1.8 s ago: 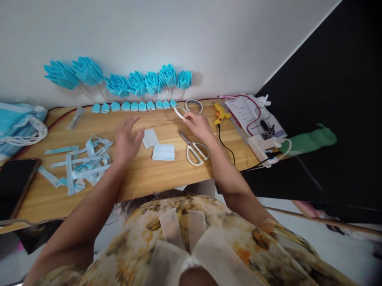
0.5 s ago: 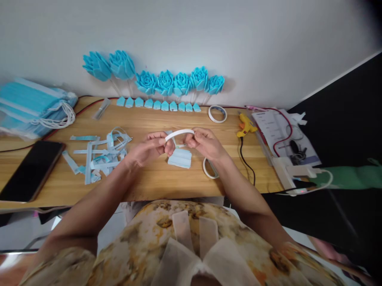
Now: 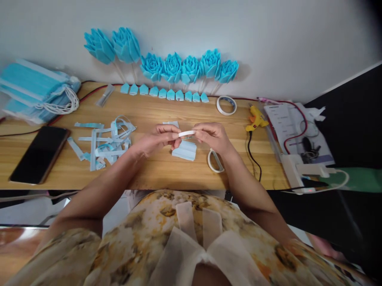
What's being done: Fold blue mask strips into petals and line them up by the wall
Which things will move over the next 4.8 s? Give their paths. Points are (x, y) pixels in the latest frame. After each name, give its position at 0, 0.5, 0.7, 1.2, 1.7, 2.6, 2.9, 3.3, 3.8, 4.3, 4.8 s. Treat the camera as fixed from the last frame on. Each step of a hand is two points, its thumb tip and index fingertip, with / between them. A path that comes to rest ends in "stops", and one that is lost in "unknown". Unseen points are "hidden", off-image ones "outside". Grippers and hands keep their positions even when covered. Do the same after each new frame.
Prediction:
thin white tape roll: (187, 135) (185, 138) (188, 134) (187, 134) (186, 132) (178, 122) (180, 123) (183, 127) (185, 128) (191, 132) (192, 130)
white-handled scissors: (214, 159) (214, 159) (214, 159) (214, 159) (214, 159) (226, 148) (210, 162) (204, 164) (203, 163) (199, 157) (206, 157)
left hand: (180, 135)/(181, 138) (183, 138)/(178, 143) (176, 134)/(174, 141) (179, 135)/(179, 139) (178, 132)/(177, 140) (170, 111)/(178, 129) (171, 120)/(180, 130) (174, 124)/(184, 135) (178, 130)/(188, 139) (182, 141)/(189, 145) (183, 139)/(187, 143)
right hand: (194, 132)/(189, 138) (187, 138)/(185, 141) (204, 127)/(192, 134) (199, 130)/(191, 135) (200, 126)/(191, 132) (220, 154)/(216, 140) (224, 173)/(199, 156) (215, 169)/(188, 161) (212, 168)/(185, 160) (205, 160)/(181, 154) (208, 157)/(185, 152)

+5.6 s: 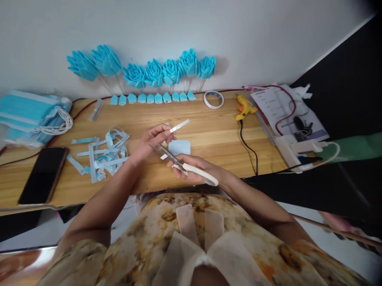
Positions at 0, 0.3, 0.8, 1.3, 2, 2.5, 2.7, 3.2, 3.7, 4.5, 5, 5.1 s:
white-handled scissors: (186, 167) (193, 160) (194, 157) (192, 155) (194, 153) (192, 155) (180, 177) (196, 160) (193, 156) (193, 156) (188, 165) (193, 161)
left hand: (172, 131)/(172, 135) (165, 125)/(166, 135) (169, 132)/(173, 142) (170, 139)/(165, 149) (169, 138)/(171, 147) (173, 135)/(174, 139) (171, 130)/(170, 135) (167, 128)/(169, 139) (172, 135)/(175, 144) (172, 137)/(176, 140) (167, 129)/(171, 135) (165, 127)/(171, 136)
right hand: (187, 177)/(170, 168) (197, 164)/(183, 162) (196, 159)/(183, 160) (198, 155)/(181, 161) (196, 151)/(180, 158) (188, 158)/(174, 157) (177, 189)/(166, 174) (200, 164)/(184, 162) (194, 159)/(181, 158) (193, 157)/(176, 155) (190, 174)/(171, 165) (202, 168)/(179, 162)

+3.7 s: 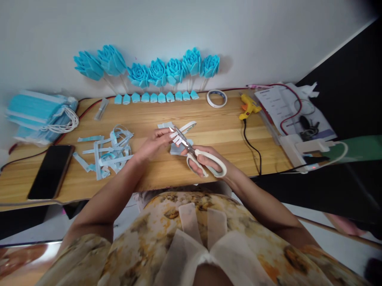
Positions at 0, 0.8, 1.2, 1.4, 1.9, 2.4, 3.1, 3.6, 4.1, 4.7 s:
thin white tape roll: (186, 129) (186, 127) (177, 123) (176, 122) (179, 125) (182, 125) (181, 125) (217, 109) (216, 102) (215, 104)
white-handled scissors: (196, 154) (196, 154) (191, 163) (196, 159) (197, 157) (198, 155) (183, 171) (256, 158) (250, 162) (212, 151)
left hand: (175, 134)/(178, 142) (175, 136)/(179, 138) (171, 127)/(174, 134) (168, 125)/(174, 134) (171, 130)/(175, 138) (174, 132)/(174, 143) (178, 130)/(178, 139) (217, 116)/(211, 122) (217, 109)/(217, 110) (187, 105)/(190, 104)
right hand: (196, 157)/(183, 157) (196, 155)/(179, 154) (193, 172)/(174, 164) (205, 166)/(181, 160) (201, 160)/(183, 159) (200, 154)/(182, 158) (182, 181)/(169, 173) (277, 168)/(248, 152) (266, 161)/(248, 162) (220, 147)/(214, 146)

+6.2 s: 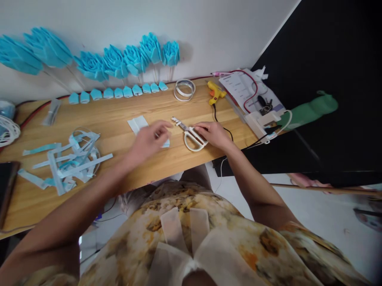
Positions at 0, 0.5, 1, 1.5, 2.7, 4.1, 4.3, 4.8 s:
white-handled scissors: (191, 135) (189, 133) (189, 130) stops
left hand: (168, 134)/(172, 129) (197, 150)/(199, 149) (188, 154)/(192, 153) (193, 149)/(197, 146) (193, 143)/(195, 133) (194, 150)/(193, 140) stops
right hand: (195, 128)/(191, 130) (194, 129)/(188, 130) (197, 126)/(192, 127) (196, 119)/(191, 117) (184, 116)/(183, 117) (181, 114)/(183, 116) stops

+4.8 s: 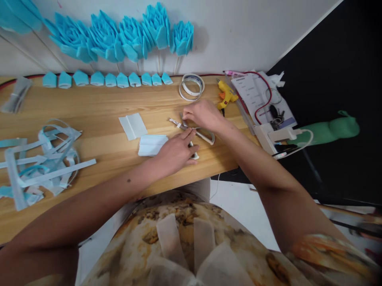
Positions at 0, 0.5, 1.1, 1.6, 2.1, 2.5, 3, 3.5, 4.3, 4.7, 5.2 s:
left hand: (194, 161)/(196, 148) (194, 160)/(196, 148) (193, 160)/(195, 148) (194, 160)/(195, 148) (193, 161)/(195, 148) (195, 159)/(195, 147) (194, 159)/(195, 147) (194, 160)/(195, 147) (190, 123)/(187, 125) (177, 139)/(171, 142) (129, 135)/(124, 143)
right hand: (183, 115)/(185, 118) (183, 114)/(185, 117) (183, 111)/(185, 116) (184, 113)/(185, 117) (183, 113)/(184, 118) (181, 110)/(182, 113) (185, 112)/(182, 116) (183, 110)/(183, 114) (183, 113)/(192, 125) (167, 140)/(181, 148) (157, 154)/(168, 162)

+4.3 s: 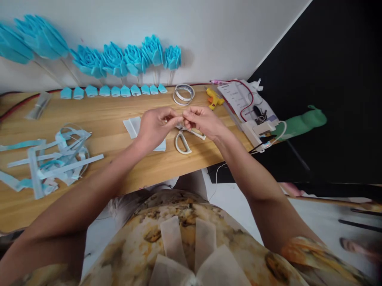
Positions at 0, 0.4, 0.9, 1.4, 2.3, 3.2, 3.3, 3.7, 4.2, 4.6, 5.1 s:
left hand: (183, 119)/(180, 122) (172, 128)/(167, 132) (134, 127)/(129, 135) (26, 144)/(30, 158) (45, 148)/(45, 150) (38, 147)/(39, 155) (35, 144)/(40, 154) (119, 136)/(118, 145) (145, 133)/(149, 136) (153, 148)/(155, 148) (116, 101)/(121, 101)
right hand: (176, 111)/(184, 121) (164, 127)/(175, 138) (156, 139)/(166, 151) (189, 136)/(186, 138) (189, 141)/(187, 139) (186, 144)/(183, 136) (187, 142)/(185, 135) (185, 143)/(185, 134) (177, 133)/(173, 134) (152, 127)/(150, 130) (143, 124)/(142, 124)

